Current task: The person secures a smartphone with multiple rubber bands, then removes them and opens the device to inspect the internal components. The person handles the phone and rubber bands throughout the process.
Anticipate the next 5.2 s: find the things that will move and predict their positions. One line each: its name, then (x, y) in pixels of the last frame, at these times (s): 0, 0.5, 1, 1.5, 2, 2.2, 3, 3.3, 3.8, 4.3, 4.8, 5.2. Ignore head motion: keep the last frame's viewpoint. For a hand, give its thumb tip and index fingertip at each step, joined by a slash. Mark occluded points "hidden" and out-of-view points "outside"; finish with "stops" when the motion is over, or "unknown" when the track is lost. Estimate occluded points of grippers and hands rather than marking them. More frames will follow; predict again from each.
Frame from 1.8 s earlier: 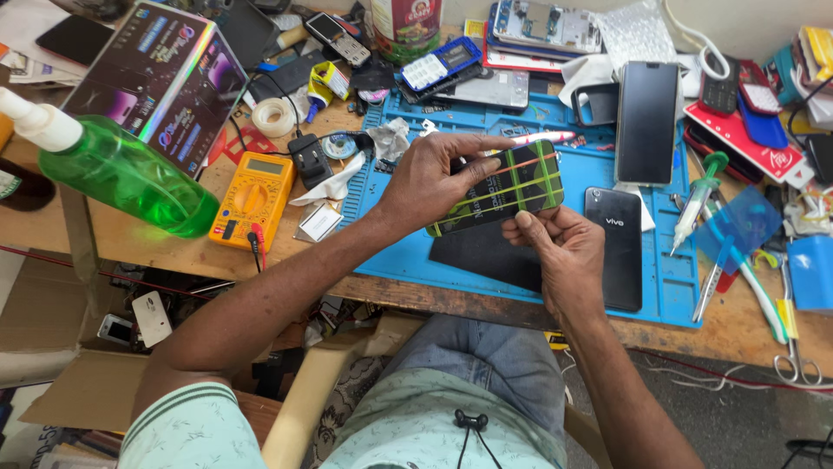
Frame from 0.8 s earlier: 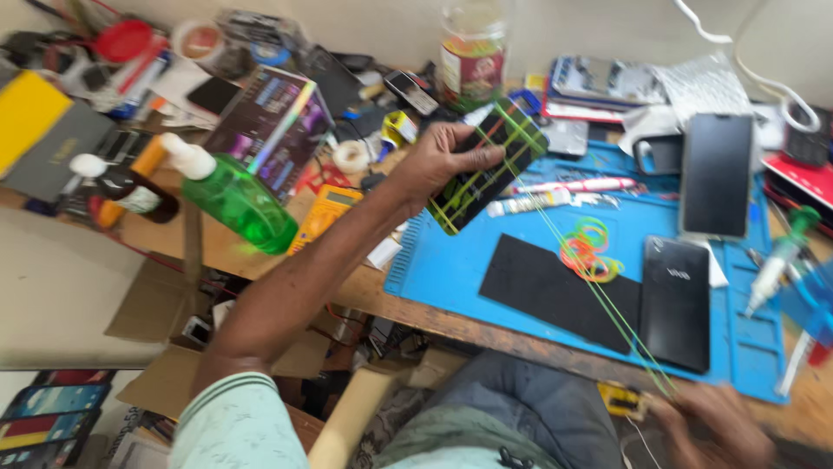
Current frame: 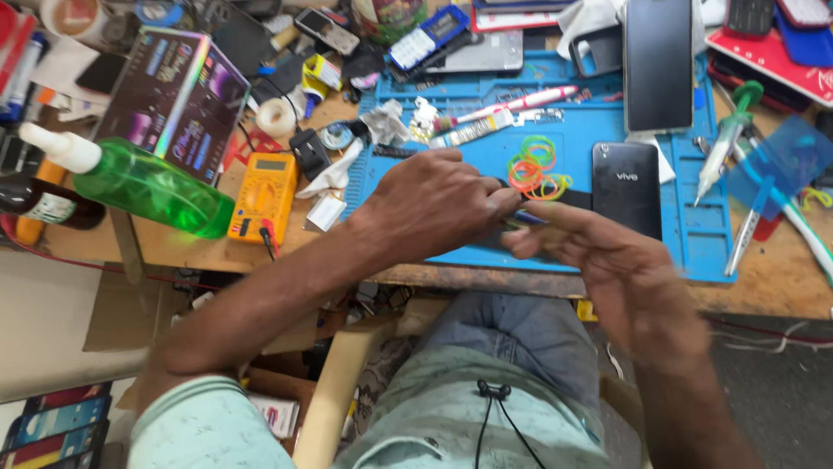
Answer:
smartphone wrapped in rubber bands: (518, 215) (463, 146) (495, 164) (494, 147) (462, 140) (471, 144) (526, 198) (500, 172) (511, 186) (512, 181) (415, 113) (425, 112)
green rubber band: (532, 211) (522, 215) (546, 225) (530, 183) (525, 207) (534, 211) (518, 197) (527, 160) (525, 162) (521, 160) (411, 81) (422, 81)
left hand: (495, 214)/(484, 192) (492, 164)/(497, 146) (500, 184)/(503, 152) (514, 169)/(509, 152) (480, 151)/(486, 136) (474, 138)/(488, 124) (500, 204)/(481, 192) (515, 165)/(517, 120) (512, 174)/(512, 140) (498, 170)/(481, 146) (415, 115)/(414, 98) (416, 101)/(411, 78)
right hand: (644, 282)/(539, 216) (550, 322)/(557, 289) (734, 284)/(604, 238) (528, 245)/(536, 220) (539, 285)/(547, 272) (592, 283)/(570, 272) (553, 225)/(526, 214) (560, 183)/(572, 172) (552, 181)/(565, 168) (541, 183)/(573, 135) (586, 139)/(580, 124) (553, 131)/(554, 124)

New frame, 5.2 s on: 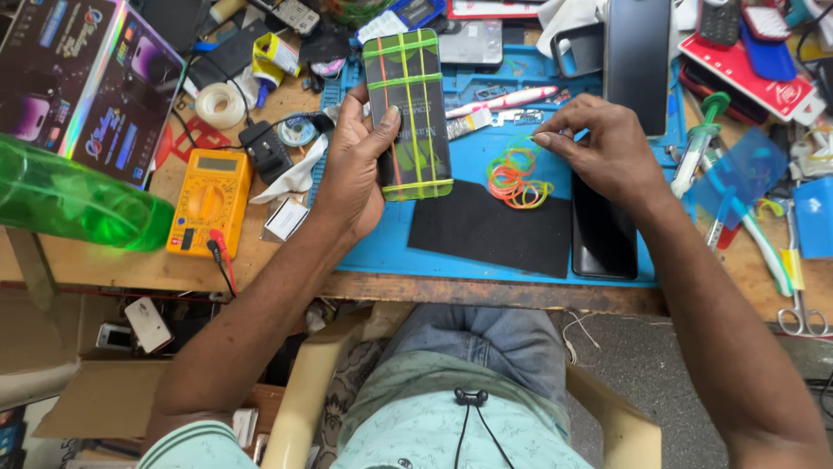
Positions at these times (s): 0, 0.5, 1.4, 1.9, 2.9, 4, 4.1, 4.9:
smartphone wrapped in rubber bands: (407, 116) (491, 95) (495, 162) (484, 162) (486, 129) hidden hidden (496, 132)
green rubber band: (405, 81) (505, 82) hidden hidden hidden hidden hidden hidden
green rubber band: (523, 145) (628, 41) (591, 68) (503, 157) (489, 134) (545, 246) (589, 268) (574, 218)
left hand: (399, 104)/(391, 76) (478, 122)/(483, 94) (483, 161)/(478, 149) (481, 161)/(482, 146) (461, 112)/(469, 94) (471, 73)/(475, 63) (522, 76)/(524, 65) (496, 161)/(492, 130)
right hand: (539, 140)/(539, 133) (617, 60)/(631, 42) (606, 75)/(605, 72) (523, 160)/(519, 148) (509, 177)/(504, 175) (561, 330)/(581, 330) (657, 363)/(641, 359) (783, 298)/(657, 240)

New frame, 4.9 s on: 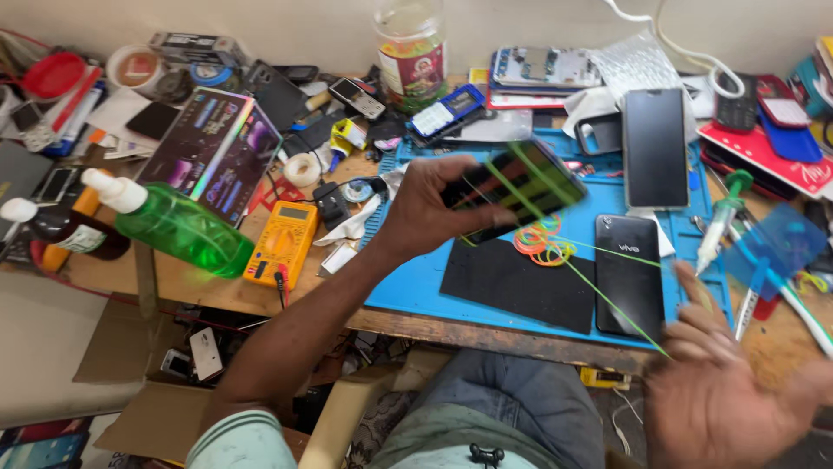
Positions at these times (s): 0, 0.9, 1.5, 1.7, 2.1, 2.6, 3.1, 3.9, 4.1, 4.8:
smartphone wrapped in rubber bands: (515, 193) (494, 173) (530, 260) (561, 289) (492, 218) (480, 188) (492, 210) (509, 240) (512, 243) (522, 252)
green rubber band: (599, 276) (537, 268) (547, 307) (536, 293) (518, 270) (532, 277) (521, 263) (504, 242) (507, 242) (515, 251)
left hand: (515, 217)/(512, 191) (500, 199)/(511, 173) (502, 258)/(492, 239) (516, 282)/(515, 260) (496, 246)/(511, 214) (477, 206)/(485, 178) (493, 277)/(496, 259) (503, 242)/(512, 224) (510, 252)/(520, 229) (521, 271)/(505, 214)
right hand: outside/(687, 304) (546, 370)/(551, 344) (785, 359)/(612, 280) (502, 374)/(501, 314) (523, 355)/(533, 334) (646, 393)/(599, 381) (544, 360)/(518, 296) (530, 267)/(541, 262) (535, 268)/(546, 263) (582, 259)/(613, 217)

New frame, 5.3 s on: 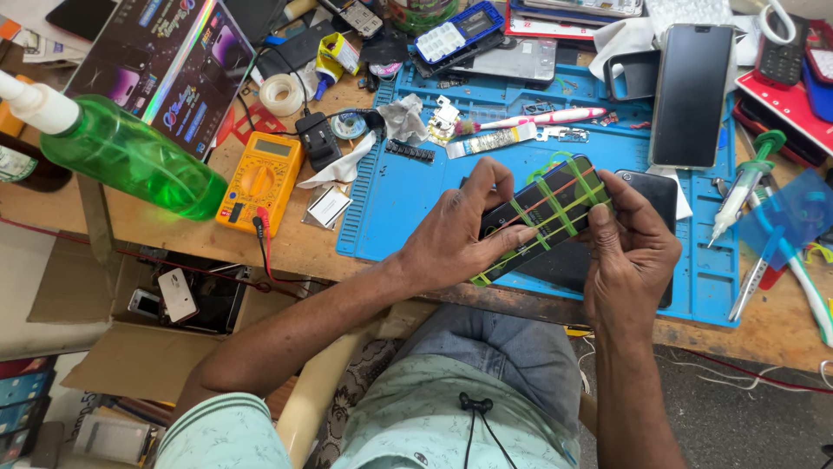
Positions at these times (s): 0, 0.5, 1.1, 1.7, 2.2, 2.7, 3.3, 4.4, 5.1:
smartphone wrapped in rubber bands: (540, 218) (531, 213) (489, 213) (505, 148) (494, 169) (501, 188) (501, 189) (497, 187) (492, 198)
orange rubber band: hidden hidden hidden hidden hidden (555, 197) (556, 197) (636, 131) (549, 161)
left hand: (531, 230)/(502, 187) (508, 218)/(506, 195) (485, 216)/(486, 199) (469, 154)/(474, 140) (478, 171)/(479, 155) (489, 190)/(484, 173) (488, 178)/(486, 169) (487, 184)/(488, 171) (486, 192)/(507, 166)
right hand: (592, 208)/(601, 178) (543, 226)/(555, 192) (516, 222)/(519, 199) (550, 147)/(541, 141) (566, 205)/(559, 198) (573, 197)/(571, 186) (565, 198)/(555, 188) (663, 131)/(649, 130) (513, 198)/(507, 187)

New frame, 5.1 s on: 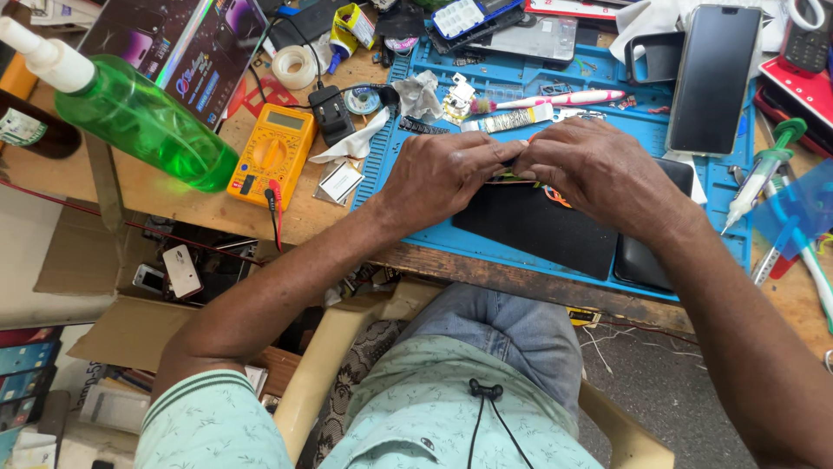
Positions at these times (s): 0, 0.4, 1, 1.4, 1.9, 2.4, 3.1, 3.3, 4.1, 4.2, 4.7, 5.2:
smartphone wrapped in rubber bands: (509, 175) (508, 163) (498, 149) (494, 155) (496, 159) (495, 168) (486, 168) (490, 175) (528, 181) (527, 179) (473, 122) (456, 108)
orange rubber band: (567, 139) (519, 155) (515, 141) (512, 146) (509, 152) (503, 164) (496, 172) (497, 174) (522, 179) (524, 176) (529, 219) (570, 238)
left hand: (502, 169)/(526, 142) (495, 155)/(514, 139) (481, 125)/(492, 105) (481, 129)/(490, 115) (485, 134)/(488, 122) (484, 145)/(488, 131) (481, 143)/(485, 131) (485, 151)/(490, 135) (515, 176)/(508, 152) (518, 177)/(511, 149) (486, 146)/(479, 137) (454, 120)/(456, 97)
right hand: (529, 176)/(524, 166) (537, 178)/(542, 154) (536, 201)/(552, 172) (527, 184)/(522, 177) (524, 188)/(515, 192) (511, 204)/(506, 198) (511, 209)/(504, 206) (508, 206)/(508, 213) (522, 212)/(517, 202) (525, 210)/(520, 201) (561, 295)/(572, 289) (670, 313)/(686, 285)

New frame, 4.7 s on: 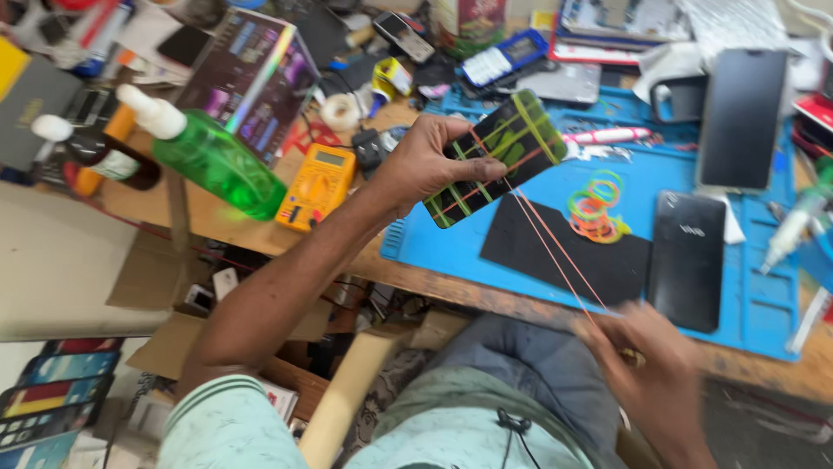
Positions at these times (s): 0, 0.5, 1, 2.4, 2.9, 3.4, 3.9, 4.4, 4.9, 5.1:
smartphone wrapped in rubber bands: (495, 159) (478, 147) (562, 274) (536, 249) (525, 222) (519, 213) (544, 226) (573, 224) (571, 231) (545, 222)
orange rubber band: (553, 250) (599, 271) (591, 254) (571, 314) (547, 257) (547, 242) (546, 222) (569, 223) (567, 233) (547, 212)
left hand: (507, 180)/(501, 172) (476, 157)/(479, 137) (521, 250)/(513, 237) (532, 267)/(531, 235) (534, 249)/(535, 227) (524, 219)/(526, 209) (545, 231)/(548, 220) (555, 234)/(558, 202) (551, 241)/(532, 212) (528, 221)/(520, 188)
right hand: (588, 327)/(598, 321) (708, 352)/(727, 323) (777, 345)/(611, 256) (794, 358)/(630, 285) (550, 309)/(562, 285) (564, 273)/(580, 268) (582, 246)/(601, 245) (607, 230)/(655, 184) (595, 225)/(616, 182) (609, 226)/(640, 201)

